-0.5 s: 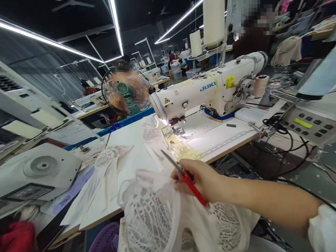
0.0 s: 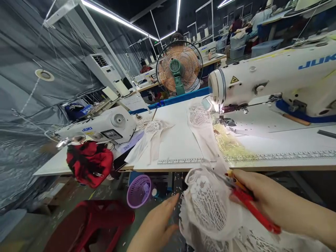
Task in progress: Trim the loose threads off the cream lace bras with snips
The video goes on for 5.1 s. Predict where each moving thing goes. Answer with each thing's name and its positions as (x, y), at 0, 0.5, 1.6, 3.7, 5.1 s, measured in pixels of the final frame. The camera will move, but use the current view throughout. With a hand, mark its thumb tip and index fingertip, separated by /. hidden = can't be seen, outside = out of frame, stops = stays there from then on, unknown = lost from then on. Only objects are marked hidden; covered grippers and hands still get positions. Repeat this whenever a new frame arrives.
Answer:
red and orange handled scissors: (246, 198) (247, 207) (223, 165) hidden hidden
cream lace bra: (223, 213) (243, 242) (250, 217) (244, 220) (241, 226)
left hand: (182, 221)/(184, 196) (192, 230)/(187, 239) (219, 181)/(210, 182) (217, 181)/(214, 183) (216, 196)/(208, 195)
right hand: (231, 194)/(239, 197) (235, 214)/(243, 213) (225, 176)/(226, 173) unknown

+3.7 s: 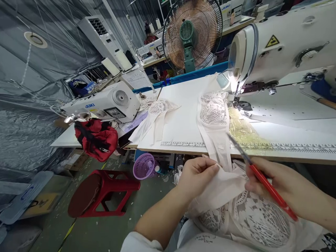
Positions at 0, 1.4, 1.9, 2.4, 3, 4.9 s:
red and orange handled scissors: hidden hidden hidden (334, 186) outside outside
cream lace bra: (244, 204) (242, 211) (246, 212) (250, 207) (254, 201) (239, 194)
left hand: (223, 167)/(218, 168) (220, 182)/(210, 180) (197, 164)/(197, 167) (258, 164)/(251, 129) (286, 168)/(269, 145) (244, 148)/(237, 153)

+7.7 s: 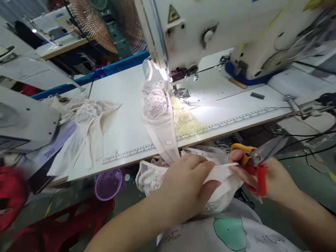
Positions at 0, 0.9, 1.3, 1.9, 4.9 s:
red and orange handled scissors: hidden (246, 166) (245, 168) (257, 163) hidden
cream lace bra: (202, 183) (226, 193) (224, 195) (227, 194) hidden
cream lace bra: (158, 112) (158, 112) (158, 112) (158, 112) (186, 172)
left hand: (212, 181)/(213, 171) (222, 159)/(220, 167) (220, 156)/(216, 163) (223, 156)/(215, 161) (147, 204)/(155, 179)

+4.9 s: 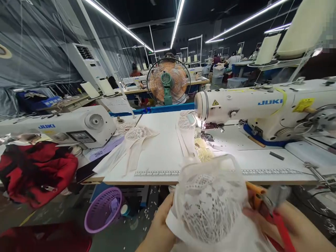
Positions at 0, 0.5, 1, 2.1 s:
red and orange handled scissors: hidden (229, 217) (220, 211) (198, 186)
cream lace bra: (210, 206) (190, 220) outside (218, 225)
left hand: (184, 209)/(188, 195) (154, 215)/(161, 208) (173, 241)/(166, 251) (194, 207)/(184, 208)

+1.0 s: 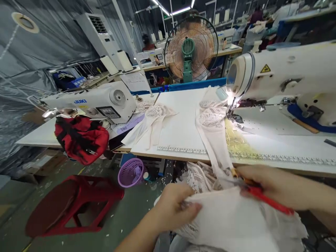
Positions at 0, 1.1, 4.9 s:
red and orange handled scissors: (251, 188) (226, 162) (265, 192)
cream lace bra: (231, 220) (259, 200) (245, 208)
left hand: (198, 204)/(191, 210) (222, 181)/(209, 181) (240, 190)/(238, 195)
right hand: (240, 188)/(254, 192) (230, 173)/(229, 173) (256, 199)/(268, 199)

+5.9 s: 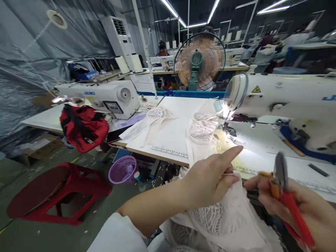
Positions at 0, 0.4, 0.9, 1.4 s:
red and orange handled scissors: (285, 196) (292, 174) (282, 175) (265, 198)
cream lace bra: (223, 213) (234, 217) (230, 215) (225, 208)
left hand: (239, 179)/(243, 148) (254, 184)/(258, 153) (251, 178)/(248, 185) (246, 172)/(240, 178)
right hand: (257, 200)/(250, 189) (255, 183)/(267, 180) (267, 186)/(258, 179) (268, 213)/(260, 210)

